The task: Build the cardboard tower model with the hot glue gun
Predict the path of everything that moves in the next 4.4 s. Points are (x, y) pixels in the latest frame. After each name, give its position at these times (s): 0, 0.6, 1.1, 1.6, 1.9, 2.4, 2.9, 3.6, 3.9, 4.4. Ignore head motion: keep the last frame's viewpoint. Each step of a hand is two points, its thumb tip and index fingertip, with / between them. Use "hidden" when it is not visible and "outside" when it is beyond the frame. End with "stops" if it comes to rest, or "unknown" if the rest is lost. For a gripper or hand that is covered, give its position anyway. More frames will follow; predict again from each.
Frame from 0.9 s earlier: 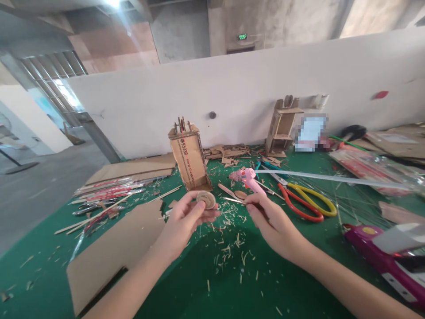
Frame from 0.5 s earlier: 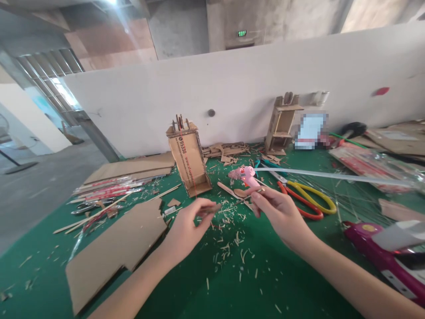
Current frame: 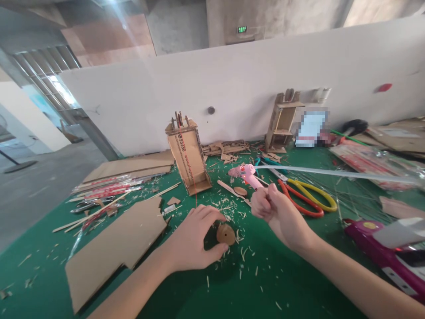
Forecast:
cardboard disc with holes: (226, 235) (227, 235) (226, 237) hidden hidden hidden (229, 231) (218, 218) (223, 223) (227, 233)
left hand: (222, 247)/(228, 226) (230, 241)/(230, 238) (230, 243)/(231, 239) (231, 242)/(231, 239) (232, 243)/(231, 240) (232, 244)/(232, 240) (230, 240)/(231, 238) (218, 225)/(222, 211) (224, 234)/(224, 213) (229, 243)/(233, 239)
right hand: (264, 185)/(269, 210) (237, 202)/(252, 221) (233, 208)/(248, 225) (231, 208)/(246, 225) (233, 208)/(245, 228) (235, 210)/(248, 229) (255, 190)/(262, 217) (231, 217)/(225, 207) (235, 201)/(233, 214) (237, 203)/(244, 231)

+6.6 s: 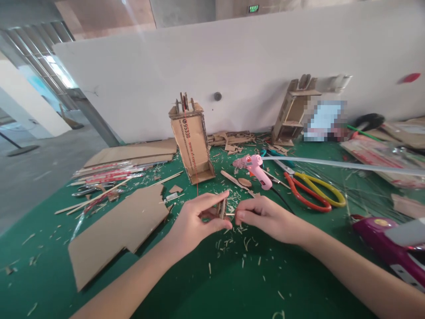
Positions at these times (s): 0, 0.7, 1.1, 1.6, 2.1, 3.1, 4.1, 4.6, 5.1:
cardboard disc with holes: (222, 209) (217, 198) (217, 196) (218, 200) (217, 198) (207, 211) stops
thin metal poking tool: (235, 214) (229, 203) (230, 202) (228, 204) (228, 204) hidden hidden (250, 198) (250, 198)
long wooden stick: (100, 196) (100, 196) (100, 196) (100, 196) (100, 196) (100, 196) (263, 195) (211, 191) (207, 194)
left hand: (232, 226)/(232, 192) (219, 204)/(218, 187) (218, 203)/(218, 189) (218, 207)/(218, 205) (216, 203)/(215, 208) (127, 174)/(129, 183) (219, 210)/(227, 200) (191, 197)/(199, 198) (199, 199)/(202, 197)
right hand: (235, 215)/(241, 230) (234, 209)/(231, 215) (231, 203)/(238, 213) (238, 213)/(229, 217) (231, 202)/(226, 212) (236, 209)/(232, 201) (245, 193)/(233, 192) (249, 202)/(248, 208) (265, 179)/(271, 182)

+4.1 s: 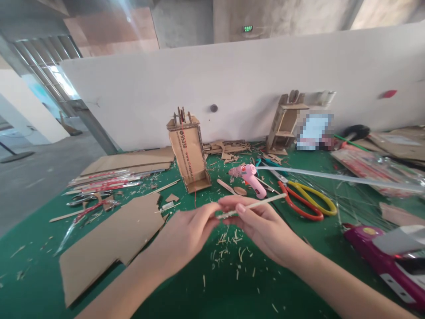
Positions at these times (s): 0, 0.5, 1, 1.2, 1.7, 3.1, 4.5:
long wooden stick: (251, 206) (206, 201) (202, 204) (201, 205) (203, 209) (200, 202) (187, 188)
teal-handled cutting pliers: (272, 167) (272, 167) (272, 167) (272, 167) hidden (269, 167) (218, 190)
pink hot glue gun: (248, 175) (248, 175) (248, 175) (241, 172) (230, 163) stops
left hand: (213, 220)/(220, 210) (186, 206)/(195, 207) (194, 209)/(197, 207) (194, 210)/(198, 209) (196, 213)/(197, 216) (195, 207)/(198, 207) (184, 194)/(189, 190)
right hand: (237, 204)/(226, 202) (242, 212)/(242, 218) (259, 188)/(265, 191) (245, 184)/(249, 184) (249, 164)/(250, 160) (278, 149)/(276, 150) (222, 205)/(209, 193)

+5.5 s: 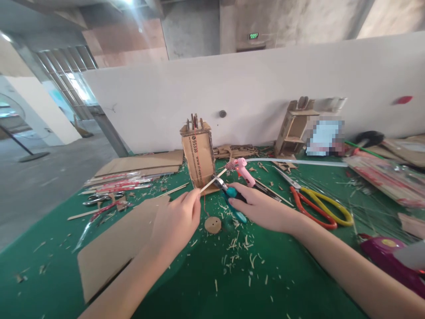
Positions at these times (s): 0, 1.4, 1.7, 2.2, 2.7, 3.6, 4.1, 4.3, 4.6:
long wooden stick: (200, 192) (205, 200) (205, 199) (205, 199) (207, 199) (206, 200) (208, 198) (202, 199) (185, 209)
teal-handled cutting pliers: (232, 193) (234, 201) (235, 201) (236, 202) (237, 203) (237, 206) (238, 204) (228, 199) (220, 204)
left hand: (197, 196)/(200, 192) (203, 204)/(208, 201) (203, 205)/(207, 200) (203, 204)/(206, 198) (204, 204)/(207, 200) (204, 205)/(207, 202) (206, 204)/(209, 202) (201, 203)/(201, 213) (196, 203)/(197, 209)
right hand: (231, 199)/(228, 200) (231, 206)/(232, 185) (232, 207)/(232, 185) (235, 209)/(233, 186) (236, 210)/(233, 187) (234, 212)/(231, 190) (230, 209)/(230, 204) (220, 207)/(226, 214) (205, 208)/(215, 215)

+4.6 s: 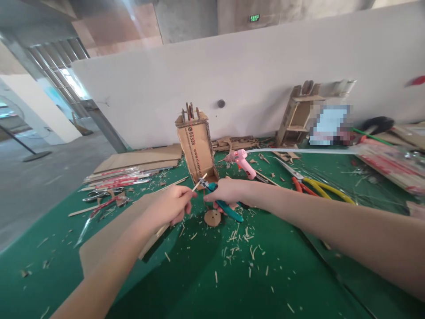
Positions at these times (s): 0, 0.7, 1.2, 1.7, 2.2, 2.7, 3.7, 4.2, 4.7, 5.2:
long wooden stick: (183, 203) (183, 206) (187, 199) (193, 189) (182, 175) (188, 203) (196, 198) (199, 196) (199, 196) (193, 184)
teal-handled cutting pliers: (218, 197) (221, 198) (221, 191) (224, 174) (218, 159) (221, 160) (225, 155) (229, 158) (228, 152) (221, 153)
left hand: (194, 196)/(195, 203) (198, 196)/(197, 203) (196, 194)/(193, 205) (220, 219)/(223, 202) (226, 200)/(213, 203) (225, 178)/(223, 181) (201, 192)/(197, 180) (197, 191)/(203, 187) (195, 194)/(202, 189) (194, 175)/(199, 184)
right hand: (203, 201)/(213, 208) (203, 203)/(218, 207) (207, 204)/(211, 206) (206, 195)/(222, 203) (202, 179)/(209, 192) (214, 204)/(212, 195) (223, 201)/(224, 200) (223, 205)/(224, 204) (221, 201)/(223, 203) (210, 200)/(221, 201)

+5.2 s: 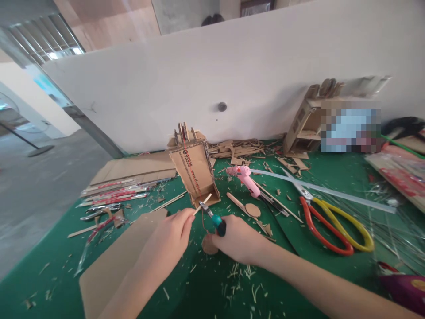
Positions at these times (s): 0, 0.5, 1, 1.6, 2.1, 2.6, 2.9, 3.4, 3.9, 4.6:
cardboard disc with holes: (210, 245) (210, 245) (210, 245) (210, 245) (210, 245) (230, 257) (209, 242) (214, 228) (217, 224) (207, 206)
long wooden stick: (191, 216) (189, 209) (162, 214) (153, 237) (157, 235) stops
teal-handled cutting pliers: (218, 223) (222, 217) (238, 211) (289, 254) (307, 264) stops
pink hot glue gun: (243, 176) (243, 176) (243, 176) (243, 176) (243, 176) (243, 176) (243, 176) (243, 176) (244, 174) (241, 202)
left hand: (191, 214)/(196, 219) (187, 210)/(193, 213) (165, 212)/(166, 217) (196, 207)/(198, 207) (204, 210)/(210, 208) (233, 262)/(234, 255) (213, 245)/(207, 240) (218, 234)/(213, 220) (220, 230)/(217, 222) (212, 211)/(208, 204)
right hand: (209, 237)/(221, 240) (205, 226)/(218, 230) (231, 220)/(233, 214) (279, 260)/(276, 232) (257, 260)/(247, 238) (247, 262)/(237, 265) (249, 246)/(241, 250) (253, 236)/(245, 226) (249, 184)/(248, 182) (240, 214)/(256, 218)

